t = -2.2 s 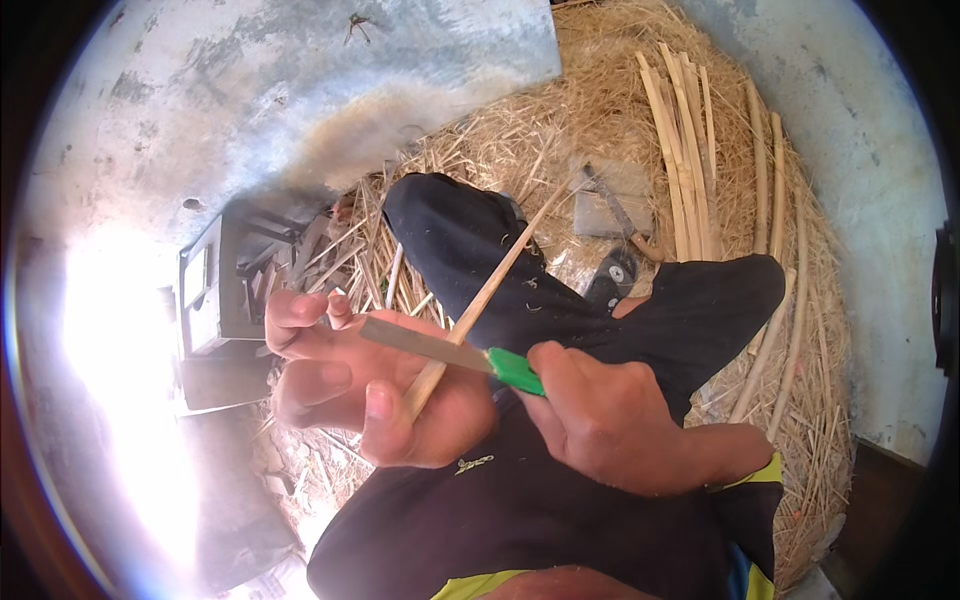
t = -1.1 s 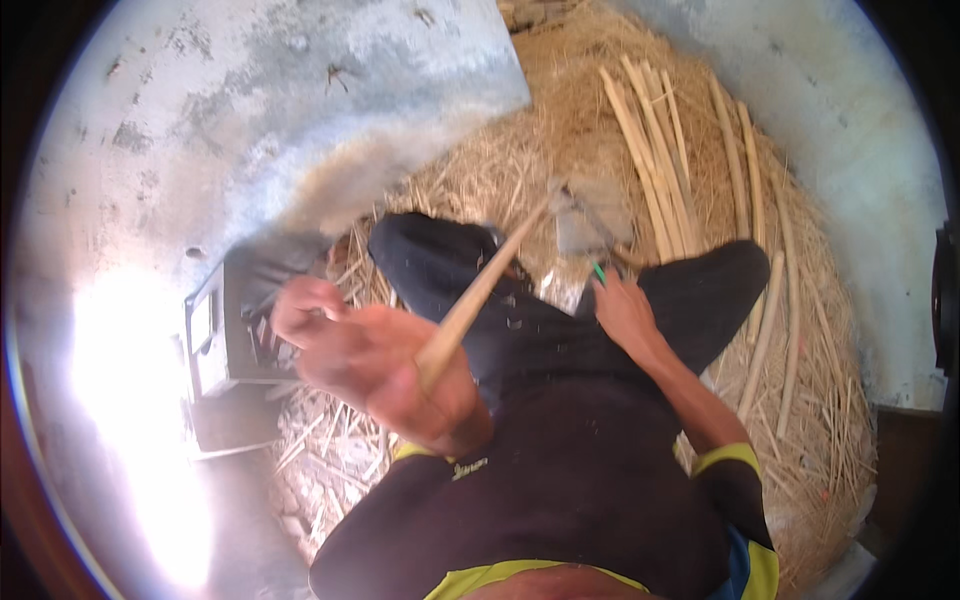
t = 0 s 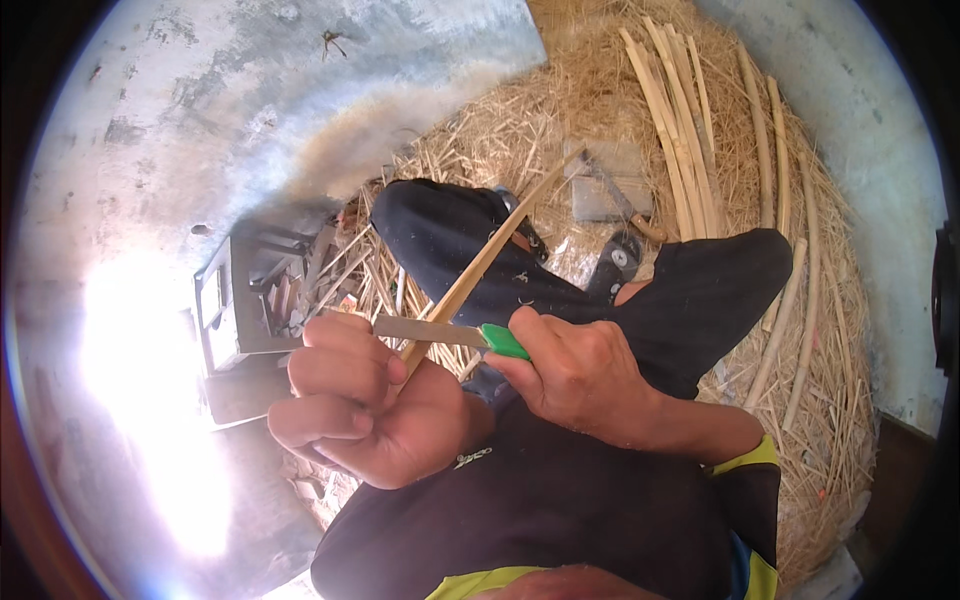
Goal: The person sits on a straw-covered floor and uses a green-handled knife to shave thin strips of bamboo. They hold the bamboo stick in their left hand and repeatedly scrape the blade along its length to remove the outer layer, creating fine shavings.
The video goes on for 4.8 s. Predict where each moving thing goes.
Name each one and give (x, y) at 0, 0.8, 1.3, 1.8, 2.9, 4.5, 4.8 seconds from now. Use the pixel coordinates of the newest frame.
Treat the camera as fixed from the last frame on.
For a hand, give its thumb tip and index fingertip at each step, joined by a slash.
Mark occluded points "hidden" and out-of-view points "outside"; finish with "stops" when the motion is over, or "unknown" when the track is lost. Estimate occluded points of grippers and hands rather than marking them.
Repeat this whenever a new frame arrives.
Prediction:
green-handled knife: (483, 337) (594, 236) (495, 267) (447, 309) (481, 306) (624, 231) (466, 349)
left hand: (306, 402)/(352, 419) (300, 397)/(357, 403) (272, 408)/(289, 373) (277, 394)/(302, 368) (340, 398)/(381, 411) (366, 388)/(385, 410) (331, 385)/(355, 405)
right hand: (503, 339)/(537, 329) (583, 250)/(600, 245) (513, 312)/(536, 297) (475, 345)/(508, 330) (506, 324)/(528, 312) (609, 262)/(619, 259) (475, 397)/(501, 362)

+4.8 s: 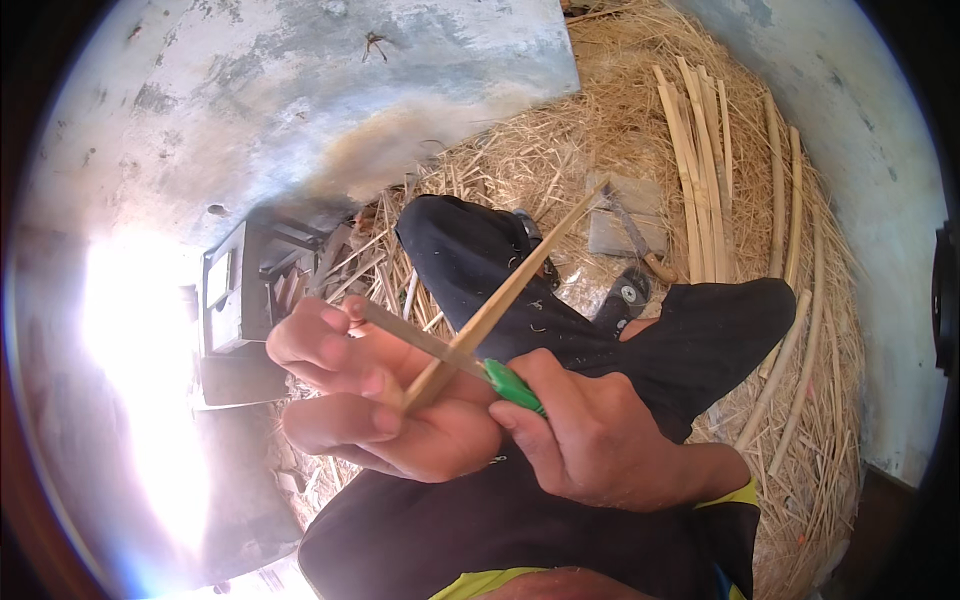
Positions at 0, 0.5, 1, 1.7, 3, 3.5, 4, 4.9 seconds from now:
long flat bamboo strip: (499, 301) (502, 298) (501, 297) (518, 308) (542, 272) (525, 278) (548, 274) (547, 268)
green-handled knife: (487, 372) (608, 280) (621, 287) (582, 266) (630, 253) (554, 261) (548, 263) (519, 292)
left hand: (356, 396)/(379, 418) (389, 400)/(381, 428) (360, 385)/(360, 407) (402, 392)/(340, 415) (349, 375)/(377, 392) (324, 365)/(336, 374) (334, 368)/(375, 400) (336, 390)/(350, 397)
right hand: (492, 420)/(521, 387) (592, 331)/(617, 320) (626, 299)/(640, 301) (576, 294)/(602, 293) (625, 261)/(631, 256) (557, 287)/(580, 288) (550, 285)/(575, 287) (537, 315)/(556, 309)

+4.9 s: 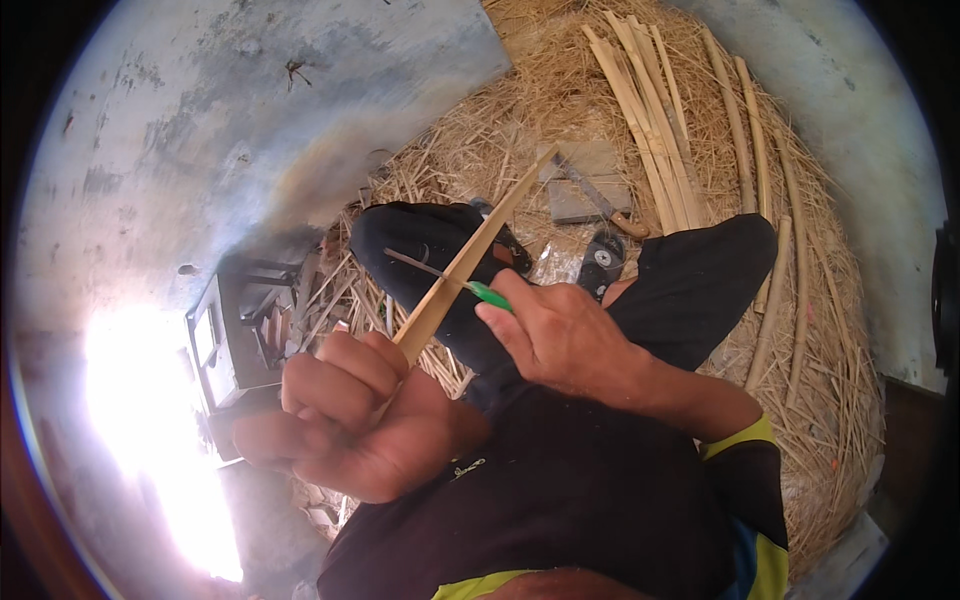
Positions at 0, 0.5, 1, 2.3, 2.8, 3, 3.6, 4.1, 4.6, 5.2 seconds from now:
long flat bamboo strip: (463, 264) (448, 260) (466, 266) (456, 266) (454, 251) (460, 262) (446, 277) (469, 251) (448, 232) (439, 246)
green-handled knife: (468, 286) (459, 285) (462, 306) (591, 213) (475, 260) (587, 217) (519, 221) (557, 177) (576, 193) (444, 275)
left hand: (284, 432)/(302, 435) (274, 422)/(310, 438) (304, 439)/(323, 451) (301, 430)/(336, 448) (303, 439)/(331, 445) (365, 430)/(356, 457) (347, 452)/(351, 463) (367, 442)/(370, 454) (278, 416)/(301, 425) (249, 414)/(296, 422)
right hand: (490, 306)/(510, 295) (482, 305)/(507, 295) (485, 318)/(504, 324) (579, 225)/(577, 214) (492, 275)/(518, 278) (593, 229)/(598, 239) (514, 234)/(539, 239) (554, 187)/(573, 198) (574, 197)/(578, 211) (463, 276)/(490, 264)

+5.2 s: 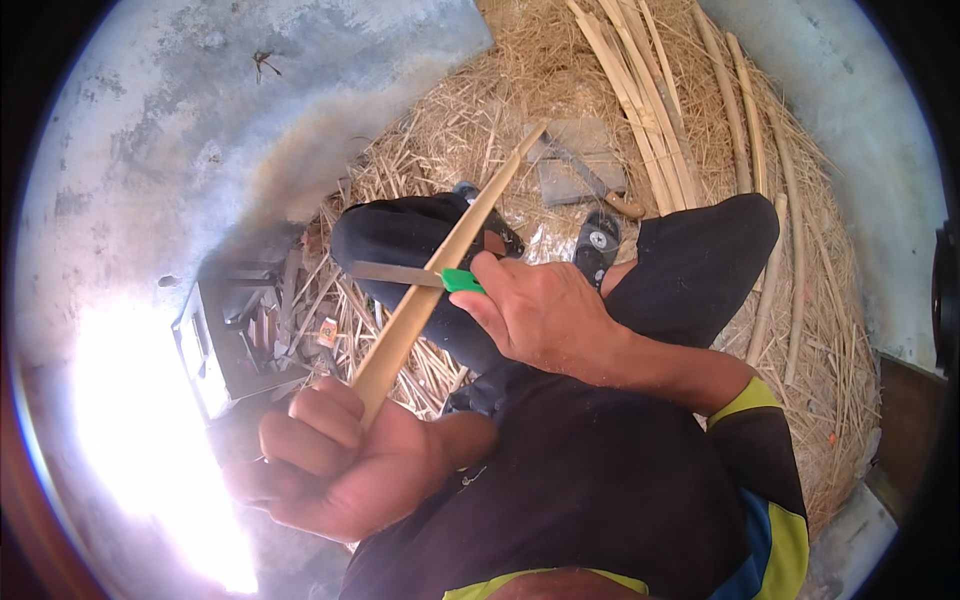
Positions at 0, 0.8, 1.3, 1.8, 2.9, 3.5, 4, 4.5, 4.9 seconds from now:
long flat bamboo strip: (446, 258) (439, 258) (450, 268) (455, 280) (448, 286) (465, 266) (469, 252) (473, 248) (485, 247)
green-handled knife: (444, 279) (466, 236) (470, 257) (489, 271) (527, 228) (479, 240) (487, 213) (529, 165) (600, 173)
left hand: (249, 479)/(303, 481) (245, 449)/(294, 470) (310, 496)/(339, 516) (402, 463)/(369, 513) (313, 547)/(352, 508) (309, 524)/(354, 508) (296, 504)/(342, 504) (302, 513)/(346, 505) (293, 478)/(341, 479)
right hand: (466, 281)/(494, 263) (485, 255)/(515, 250) (494, 261)/(503, 278) (494, 291)/(531, 285) (531, 260)/(558, 255) (496, 255)/(521, 252) (499, 223)/(527, 227) (538, 177)/(558, 187) (593, 165)/(604, 172)

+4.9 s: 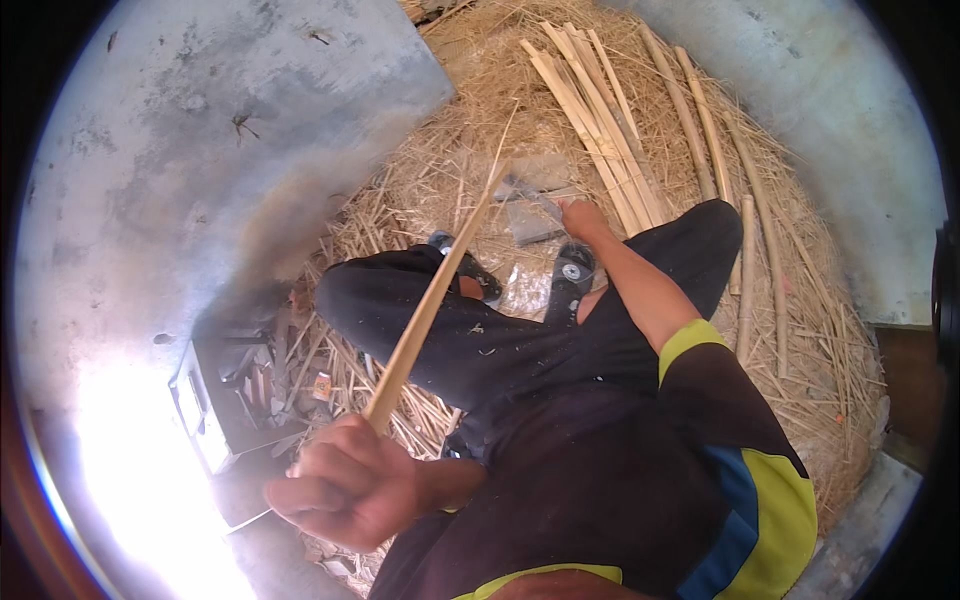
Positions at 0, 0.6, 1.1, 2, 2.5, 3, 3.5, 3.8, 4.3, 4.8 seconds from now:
long flat bamboo strip: (435, 292) (404, 304) (402, 310) (410, 336) (424, 357) (410, 336) (423, 360) (424, 333) (411, 354) (423, 354)
green-handled knife: (559, 208) (493, 209) (464, 258) (436, 320) (465, 291) (461, 267) (490, 242) (572, 229) (446, 325) (467, 289)
left hand: (291, 495)/(334, 498) (211, 490)/(249, 508) (222, 502)/(220, 490) (232, 510)/(259, 512) (278, 540)/(326, 553) (229, 500)/(278, 517) (260, 510)/(307, 533) (261, 528)/(297, 537) (286, 543)/(288, 518) (343, 580)/(280, 505)
right hand: (552, 202)/(564, 207) (495, 221)/(503, 213) (479, 272)/(484, 276) (459, 336)/(479, 321) (483, 306)/(500, 293) (471, 291)/(486, 275) (501, 256)/(513, 245) (575, 233)/(585, 230) (466, 345)/(469, 318) (480, 303)/(491, 285)

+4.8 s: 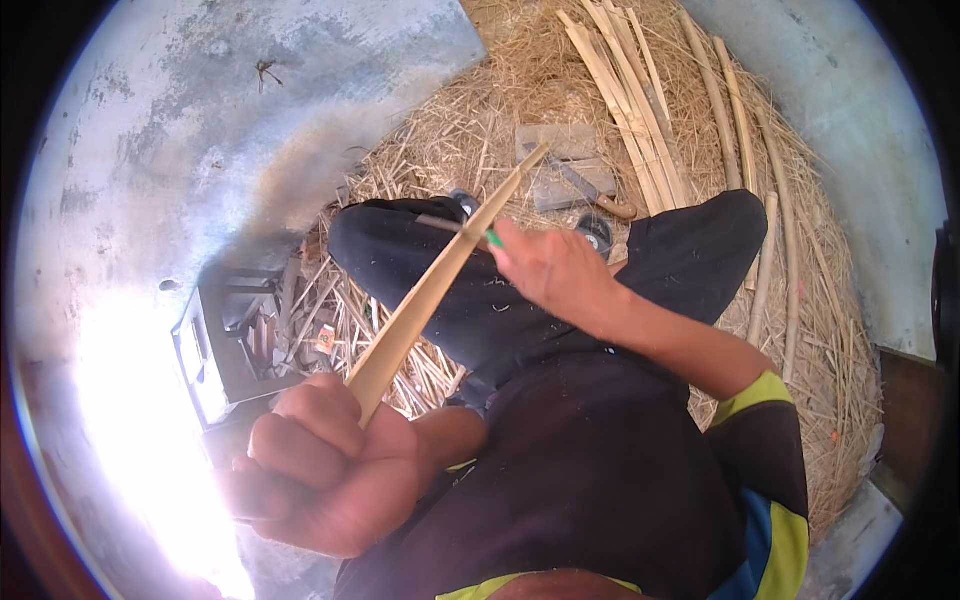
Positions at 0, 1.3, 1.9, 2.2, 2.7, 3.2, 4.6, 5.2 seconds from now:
long flat bamboo strip: (439, 276) (442, 279) (428, 292) (435, 279) (462, 266) (462, 274) (416, 275) (419, 264)
green-handled knife: (487, 235) (537, 176) (460, 308) (464, 302) (459, 343) (466, 354) (485, 240) (510, 227)
left hand: (313, 533)/(260, 441) (204, 434)/(253, 454) (269, 480)/(310, 502) (270, 486)/(323, 505) (315, 504)/(367, 515) (336, 495)/(382, 519) (230, 461)/(283, 472) (212, 434)/(271, 461)
right hand: (500, 251)/(513, 234) (538, 185)/(544, 187) (487, 317)/(505, 303) (489, 320)/(510, 305) (493, 345)/(514, 334) (502, 345)/(523, 330) (495, 259)/(513, 250) (512, 242)/(528, 233)

